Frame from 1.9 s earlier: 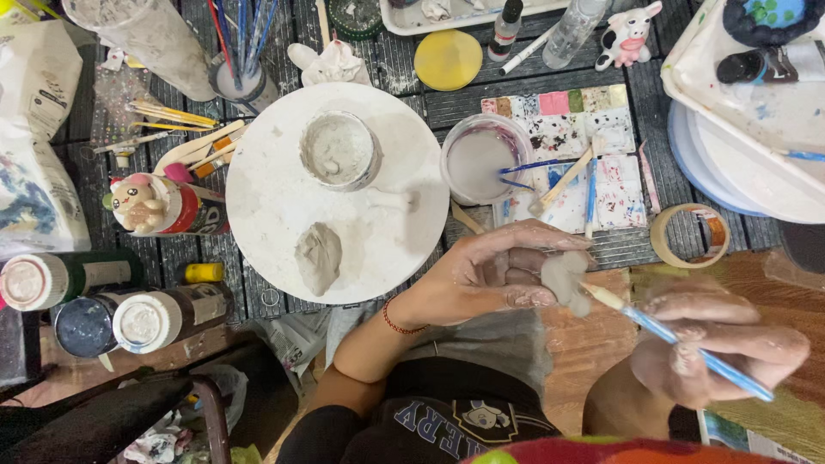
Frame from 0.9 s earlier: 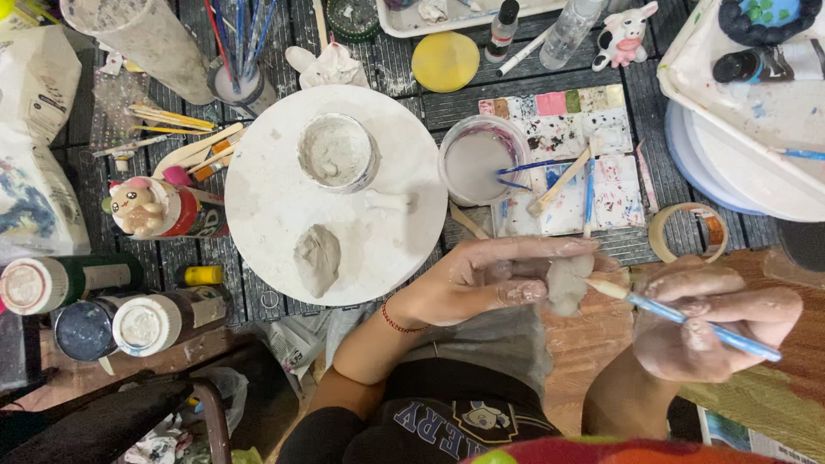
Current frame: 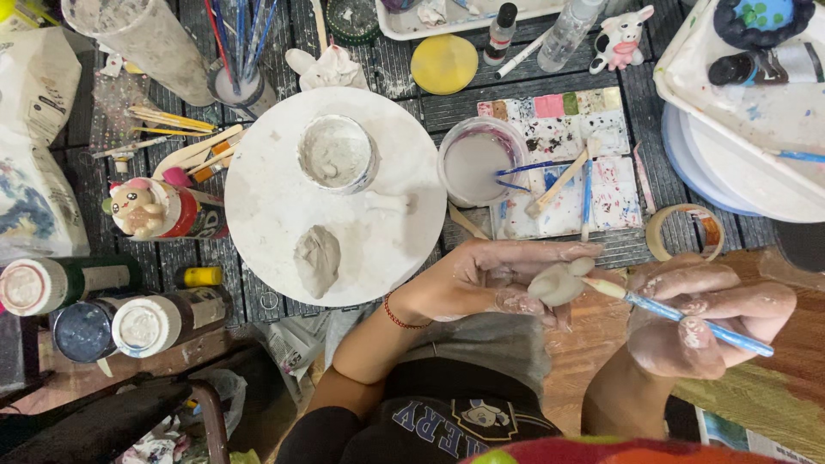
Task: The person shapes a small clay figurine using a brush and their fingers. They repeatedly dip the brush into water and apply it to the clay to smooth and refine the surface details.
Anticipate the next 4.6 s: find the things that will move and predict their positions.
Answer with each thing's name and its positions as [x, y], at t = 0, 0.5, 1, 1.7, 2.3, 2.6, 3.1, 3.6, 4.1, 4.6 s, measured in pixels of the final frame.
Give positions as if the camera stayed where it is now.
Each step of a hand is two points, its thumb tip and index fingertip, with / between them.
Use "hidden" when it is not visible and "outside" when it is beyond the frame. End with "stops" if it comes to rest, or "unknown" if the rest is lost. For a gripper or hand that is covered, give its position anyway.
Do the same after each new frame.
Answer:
small gray clay head with round ears: [559, 284] [563, 275] [574, 244] [588, 247] [686, 290] [693, 295] [690, 287] [689, 280] [643, 257] [568, 257]
blue-handled brush with pale bristles: [678, 316] [675, 316] [687, 290] [715, 331] [749, 330] [743, 315] [739, 303] [752, 302] [739, 302] [691, 268]
left hand: [533, 310]/[571, 256] [542, 294]/[584, 246] [560, 256]/[597, 218] [573, 245]/[600, 237] [672, 283]/[702, 277] [684, 285]/[707, 272] [687, 277]/[705, 271] [679, 270]/[702, 266] [641, 277]/[662, 234] [568, 289]/[572, 220]
right hand: [701, 309]/[719, 301] [699, 311]/[718, 303] [709, 307]/[705, 287] [709, 296]/[700, 277] [775, 319]/[798, 296] [770, 297]/[790, 273] [751, 282]/[779, 261] [765, 283]/[790, 262] [775, 299]/[752, 264] [744, 280]/[683, 256]

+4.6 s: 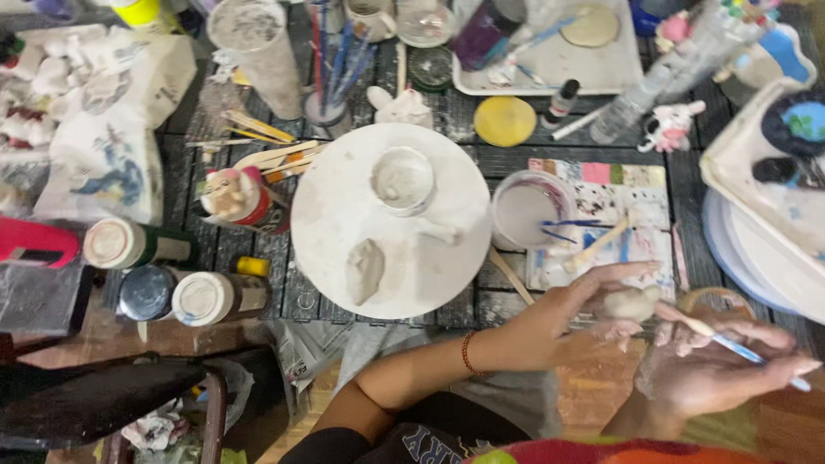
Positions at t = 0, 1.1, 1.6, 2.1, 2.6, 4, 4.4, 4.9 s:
small gray clay head with round ears: [630, 304] [584, 258] [560, 242] [616, 321] [593, 299] [572, 252] [546, 241] [498, 220]
blue-handled brush with pale bristles: [742, 352] [713, 345] [716, 357] [723, 302] [710, 283] [707, 271] [728, 324] [678, 295]
left hand: [625, 334]/[640, 272] [588, 284]/[589, 234] [570, 264]/[569, 217] [600, 345]/[636, 279] [578, 318]/[618, 262] [573, 287]/[572, 225] [548, 269]/[556, 220] [498, 240]/[507, 187]
right hand: [798, 375]/[736, 339] [704, 329]/[692, 306] [711, 339]/[690, 335] [667, 282]/[671, 269] [665, 259]/[671, 259] [692, 248]/[662, 262] [753, 331]/[703, 288] [652, 273]/[675, 269]

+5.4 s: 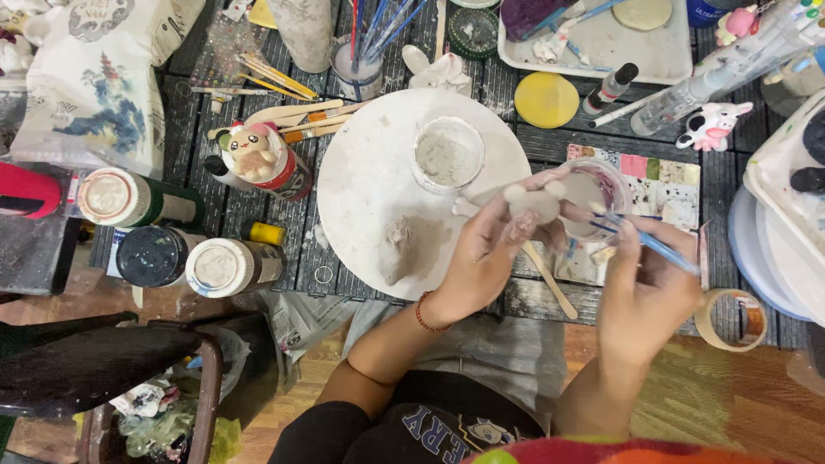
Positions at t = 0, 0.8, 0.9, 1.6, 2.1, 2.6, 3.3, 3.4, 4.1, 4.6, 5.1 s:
small gray clay head with round ears: [534, 205] [553, 256] [556, 266] [555, 298] [557, 298] [563, 294] [568, 282] [569, 282] [553, 270] stops
blue-handled brush with pale bristles: [646, 240] [698, 335] [671, 345] [664, 353] [688, 361] [677, 349] [672, 352] [672, 352] [646, 365] [626, 359] [634, 355]
left hand: [530, 214]/[550, 176] [567, 286]/[577, 233] [566, 302]/[576, 243] [571, 322]/[576, 273] [574, 322]/[575, 271] [563, 322]/[580, 275] [549, 290]/[604, 268] [551, 286]/[603, 268] [525, 268]/[586, 258] [527, 277]/[580, 256] [538, 284]/[584, 259]
right hand: [621, 227]/[635, 227] [686, 339]/[694, 315] [671, 336]/[681, 325] [668, 330]/[677, 326] [672, 337]/[703, 337] [665, 327]/[697, 324] [660, 326]/[689, 324] [662, 328]/[693, 327] [631, 340]/[667, 339] [615, 339]/[649, 335] [617, 336]/[657, 331]

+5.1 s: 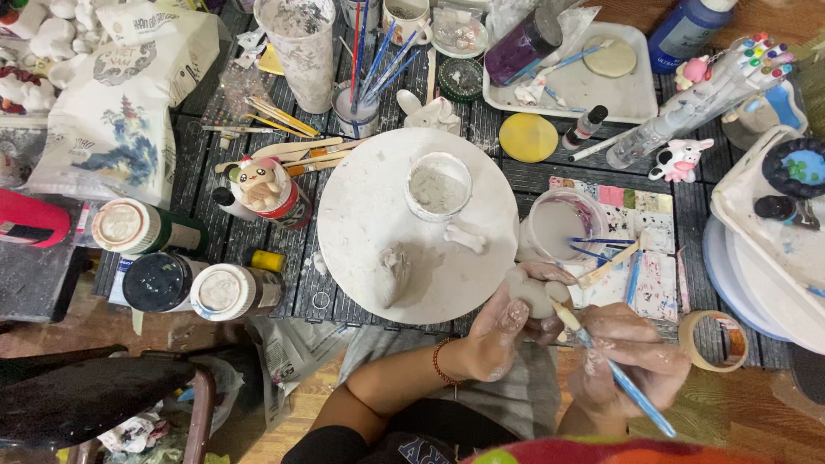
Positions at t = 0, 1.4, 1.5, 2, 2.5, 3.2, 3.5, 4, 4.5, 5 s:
small gray clay head with round ears: [535, 294] [540, 297] [541, 296] [538, 295] [542, 292] [553, 296] stops
blue-handled brush with pale bristles: [612, 369] [616, 373] [620, 369] [607, 370] [614, 353] [635, 340] [636, 347] [629, 363] [623, 372] [626, 374]
left hand: [520, 303]/[561, 281] [516, 298]/[575, 289] [519, 290]/[575, 294] [503, 277]/[565, 294] [510, 272]/[566, 287] [527, 269]/[586, 303] [528, 273]/[588, 303] [529, 285]/[584, 295] [525, 282]/[587, 304] [532, 288]/[590, 297]
right hand: [596, 351]/[631, 345] [604, 362]/[630, 349] [605, 359]/[633, 351] [591, 357]/[623, 351] [600, 346]/[625, 336] [628, 334]/[643, 326] [627, 337]/[646, 330] [612, 350]/[645, 342] [595, 366]/[624, 359] [604, 364]/[629, 361]

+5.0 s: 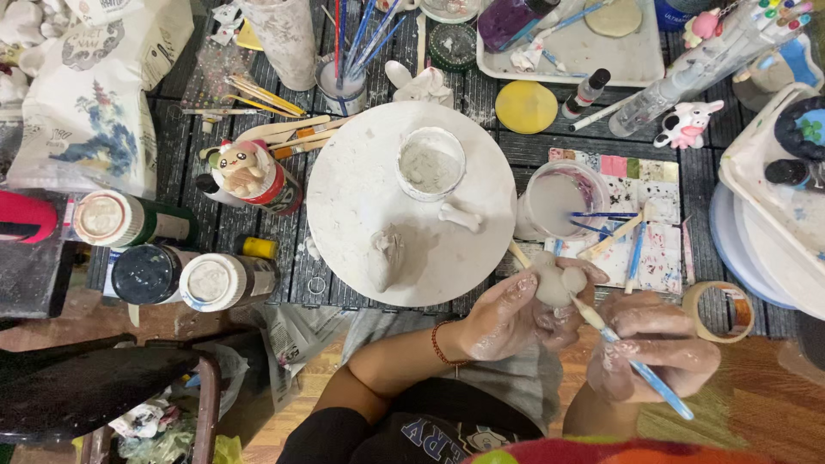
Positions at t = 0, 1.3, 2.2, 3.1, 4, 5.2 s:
small gray clay head with round ears: [557, 282] [535, 245] [559, 266] [559, 258] [549, 259] [560, 264]
blue-handled brush with pale bristles: [632, 356] [604, 234] [654, 326] [660, 312] [644, 287] [655, 274]
left hand: [532, 270]/[594, 276] [533, 266]/[538, 223] [554, 292]/[544, 229] [552, 289]/[540, 228] [540, 280]/[537, 231] [541, 288]/[544, 230]
right hand: [609, 345]/[635, 342] [575, 227]/[583, 219] [648, 321]/[681, 313] [645, 300]/[665, 298] [601, 295]/[630, 287] [597, 288]/[643, 274]

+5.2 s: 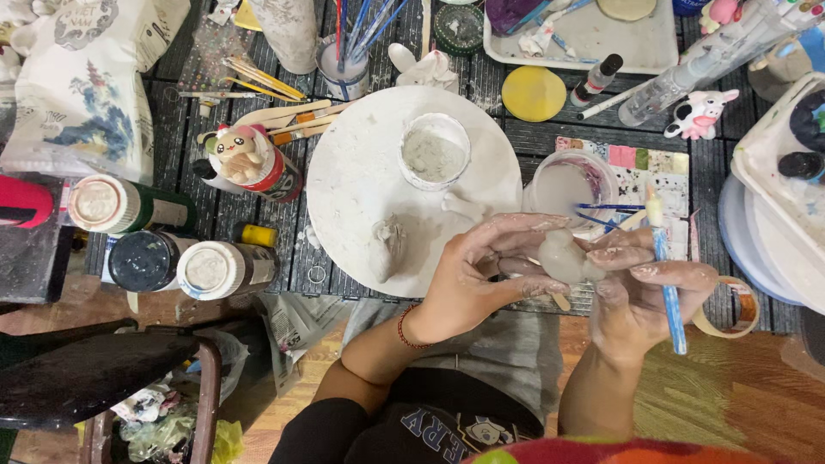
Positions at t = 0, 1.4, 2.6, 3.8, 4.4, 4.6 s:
blue-handled brush with pale bristles: [666, 271] [697, 315] [696, 326] [668, 326] [704, 326] [677, 292]
left hand: [547, 282]/[553, 222] [561, 293]/[556, 240] [560, 298]/[553, 248] [563, 290]/[560, 234] [560, 280]/[547, 213] [564, 288]/[542, 216]
right hand: [605, 283]/[653, 270] [699, 315]/[703, 292] [690, 314]/[701, 297] [656, 313]/[662, 297] [686, 349]/[689, 324] [584, 286]/[648, 293]

